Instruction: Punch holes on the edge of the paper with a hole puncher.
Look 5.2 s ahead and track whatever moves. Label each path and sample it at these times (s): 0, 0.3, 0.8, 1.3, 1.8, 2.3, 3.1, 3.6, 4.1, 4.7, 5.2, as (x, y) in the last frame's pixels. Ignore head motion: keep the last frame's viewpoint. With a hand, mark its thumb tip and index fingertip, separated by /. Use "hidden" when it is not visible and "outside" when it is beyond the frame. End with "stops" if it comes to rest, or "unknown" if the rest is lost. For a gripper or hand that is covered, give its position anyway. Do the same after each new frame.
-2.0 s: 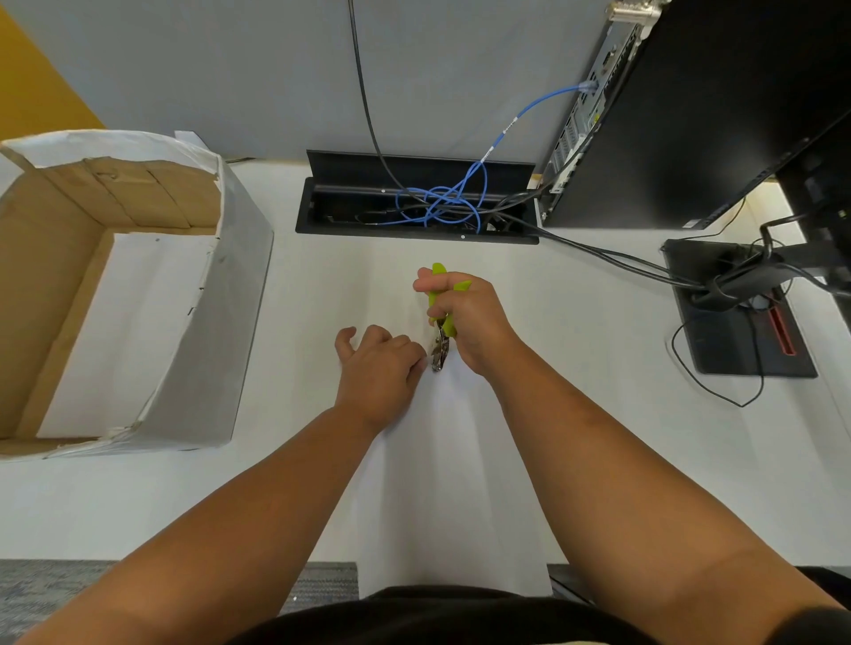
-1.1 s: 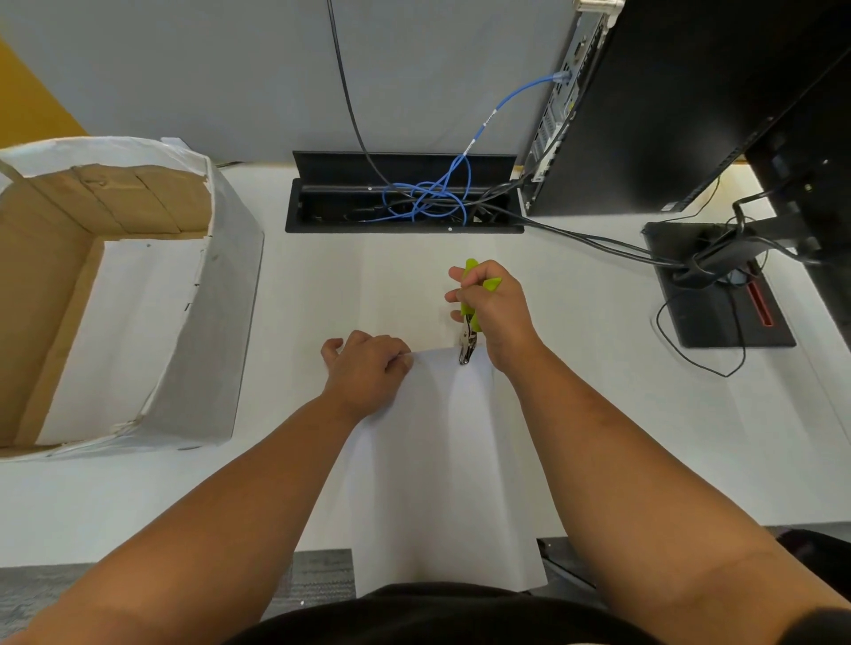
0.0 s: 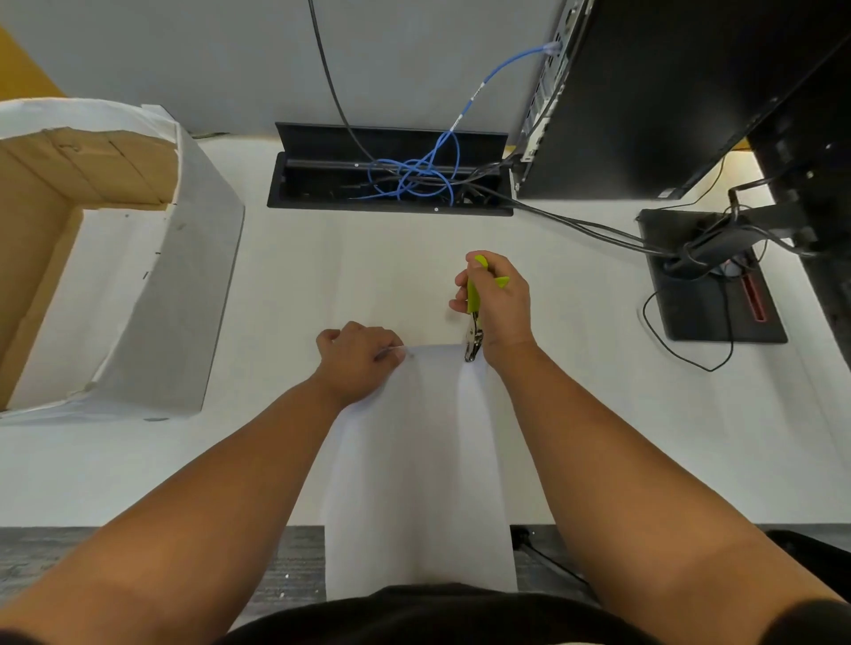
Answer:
left hand: (397, 343)/(403, 355) (397, 343)/(402, 354) (398, 344)/(403, 355) (398, 345)/(404, 354) (436, 345)/(437, 353) stops
right hand: (472, 267)/(462, 261) (471, 268)/(461, 265) (471, 274)/(463, 275) (476, 280)/(470, 281) (470, 277)/(465, 278) (471, 272)/(465, 279) (467, 274)/(457, 275) (466, 273)/(457, 277) (462, 269)/(453, 275) (464, 273)/(455, 278) (464, 269)/(458, 281)

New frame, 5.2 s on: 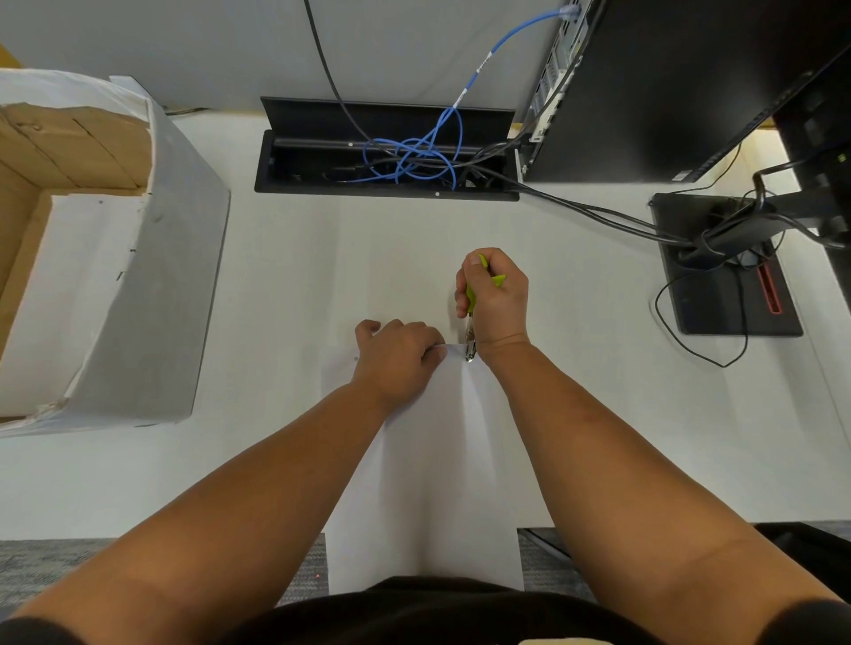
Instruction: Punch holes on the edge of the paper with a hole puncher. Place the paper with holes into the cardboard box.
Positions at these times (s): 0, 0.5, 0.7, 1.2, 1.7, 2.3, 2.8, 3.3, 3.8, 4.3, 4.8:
green-handled hole puncher: (472, 311) (469, 310) (470, 309) (480, 321) (491, 329) (504, 324) (496, 331) (485, 409) stops
white paper sheets: (422, 463) (422, 463) (423, 462) (419, 461) (408, 464) (406, 460) (405, 455) (403, 441) (402, 418) (383, 341) (372, 233)
left hand: (437, 339)/(440, 348) (438, 339)/(441, 350) (435, 338)/(438, 349) (432, 335)/(433, 345) (419, 336)/(422, 349) (412, 333)/(416, 342) (407, 328)/(411, 339) (397, 312)/(401, 325) (330, 307)/(325, 310) (300, 281)/(302, 282) (264, 204)/(266, 201)
right hand: (470, 262)/(464, 276) (471, 260)/(468, 272) (472, 259)/(482, 257) (481, 249)/(464, 269) (481, 253)/(471, 267) (488, 313)/(494, 306) (488, 316)/(496, 290) (443, 338)/(444, 320) (464, 330)/(454, 322) (466, 264)/(468, 277) (471, 198)/(470, 173)

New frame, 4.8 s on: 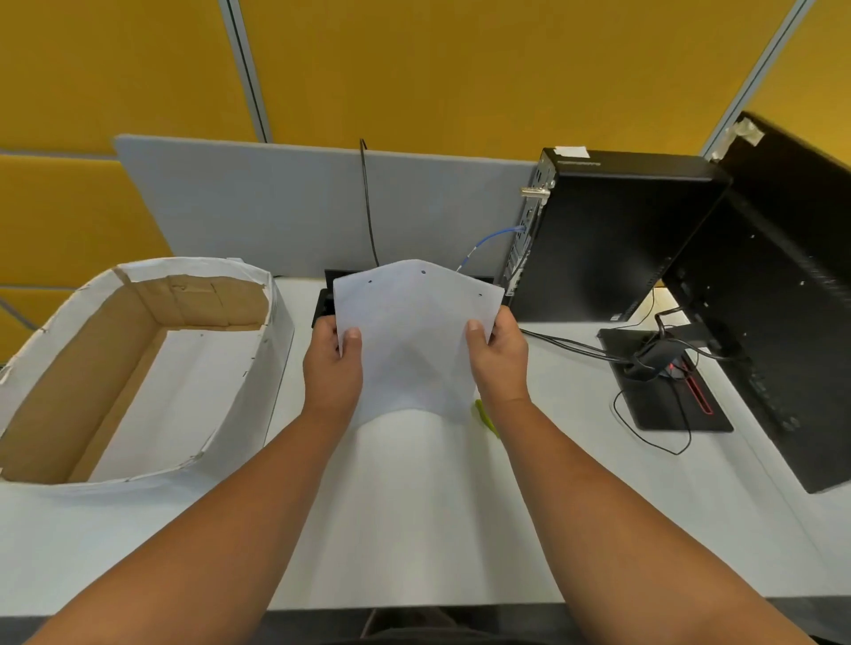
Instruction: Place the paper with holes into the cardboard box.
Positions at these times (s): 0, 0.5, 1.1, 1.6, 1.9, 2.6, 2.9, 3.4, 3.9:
white paper sheets: (414, 343) (412, 351) (413, 350) (415, 349) (414, 346) (418, 349) (417, 351) (416, 354) (418, 367)
left hand: (352, 327)/(353, 325) (355, 350)/(352, 339) (355, 351)/(354, 339) (356, 353)/(354, 341) (356, 349)/(355, 335) (357, 354)/(357, 341) (353, 351)/(355, 339) (351, 351)/(357, 342) (357, 357)/(354, 347)
right hand: (471, 323)/(470, 310) (459, 337)/(464, 314) (464, 343)/(467, 321) (463, 344)/(466, 323) (466, 341)/(466, 318) (473, 355)/(467, 337) (475, 350)/(468, 331) stops

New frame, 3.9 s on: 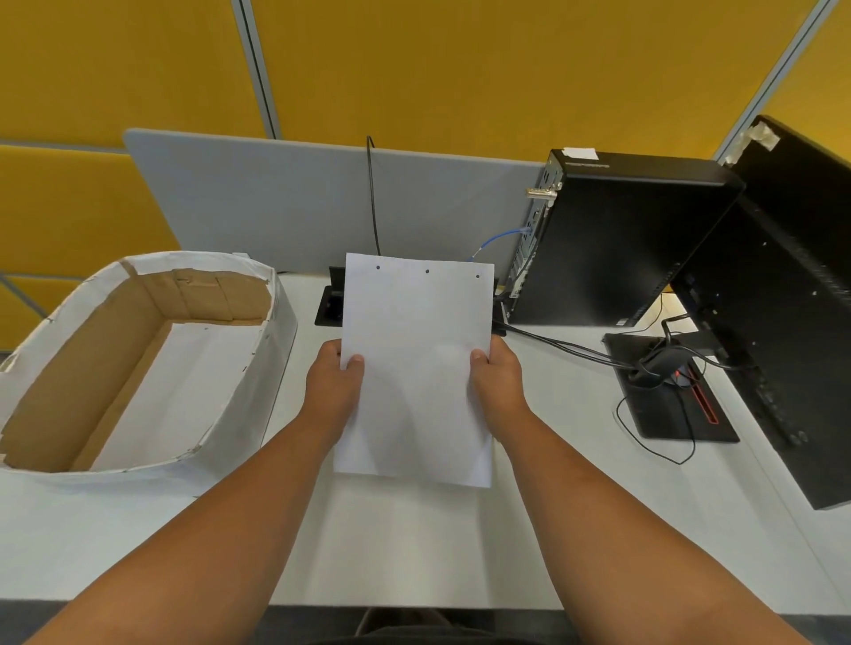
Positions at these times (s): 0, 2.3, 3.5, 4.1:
white paper sheets: (416, 368) (192, 394) (181, 392) (181, 392)
left hand: (356, 356)/(354, 346) (134, 380)/(143, 374) (257, 313)/(267, 309) (361, 389)/(351, 364)
right hand: (479, 353)/(470, 339) (218, 382)/(230, 372) (341, 340)/(350, 298) (447, 390)/(449, 359)

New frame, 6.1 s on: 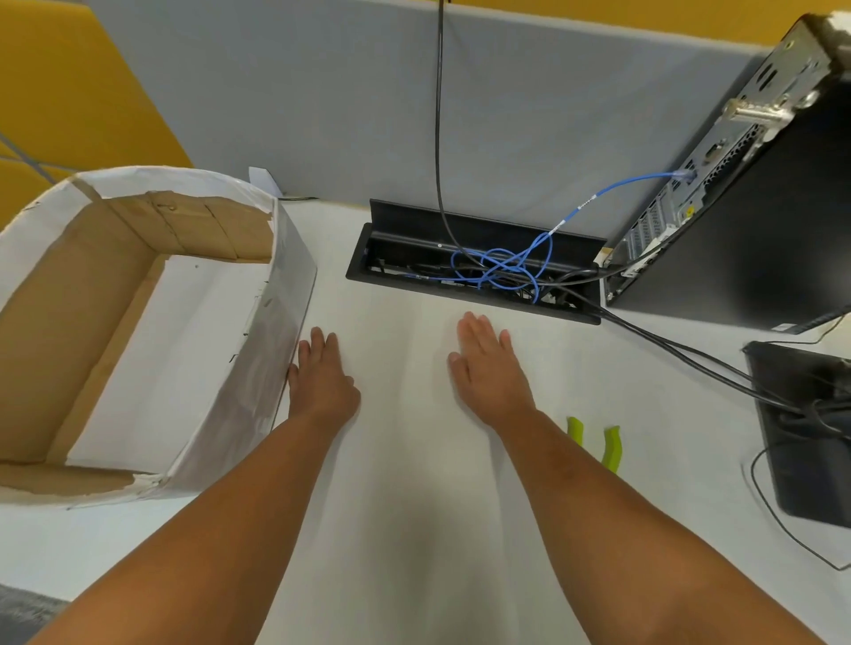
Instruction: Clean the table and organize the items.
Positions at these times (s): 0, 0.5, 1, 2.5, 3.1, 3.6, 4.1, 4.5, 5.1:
left hand: (340, 371)/(324, 328) (350, 358)/(327, 331) (379, 314)/(357, 289) (428, 412)/(431, 372) (366, 386)/(372, 362) (361, 396)/(372, 372) (363, 432)/(373, 403) (364, 449)/(377, 419) (347, 508)/(345, 457)
right hand: (459, 353)/(467, 319) (423, 395)/(416, 355) (476, 380)/(476, 343) (495, 393)/(500, 352) (436, 446)/(423, 397) (414, 497)/(392, 448) (454, 481)/(453, 423) (455, 498)/(459, 437) (417, 537)/(402, 494)

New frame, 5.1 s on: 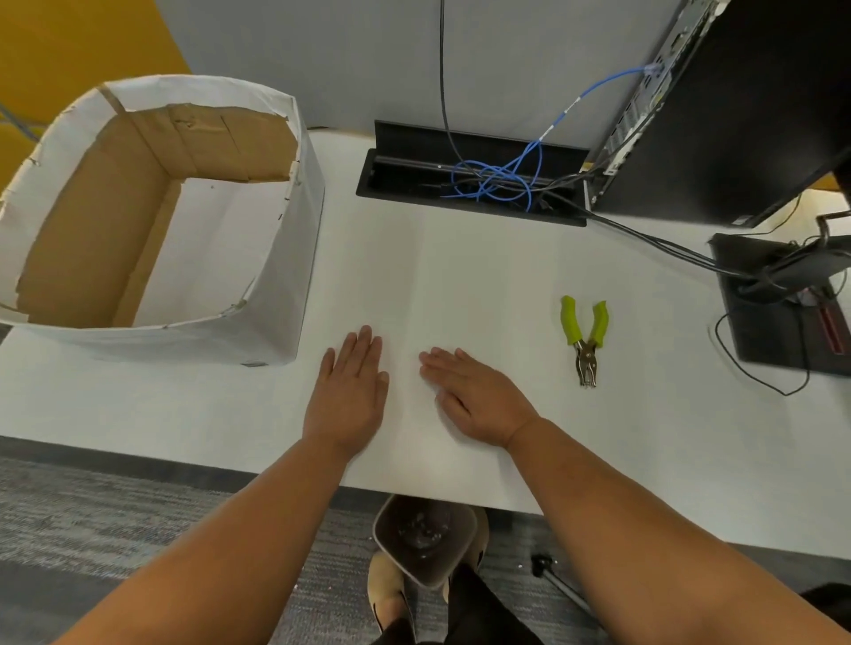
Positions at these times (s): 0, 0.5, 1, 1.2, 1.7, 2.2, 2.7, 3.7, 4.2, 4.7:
left hand: (378, 371)/(371, 335) (373, 371)/(372, 333) (353, 392)/(356, 352) (362, 392)/(360, 352) (397, 401)/(397, 362) (395, 409)/(390, 369) (396, 417)/(392, 375) (397, 421)/(393, 378) (398, 420)/(394, 379) (398, 420)/(397, 385)
right hand: (440, 389)/(423, 362) (438, 420)/(426, 388) (396, 418)/(386, 375) (442, 438)/(431, 398) (468, 415)/(471, 367) (454, 483)/(437, 429) (451, 541)/(432, 486) (455, 552)/(439, 502) (465, 513)/(462, 464) (440, 595)/(417, 545)

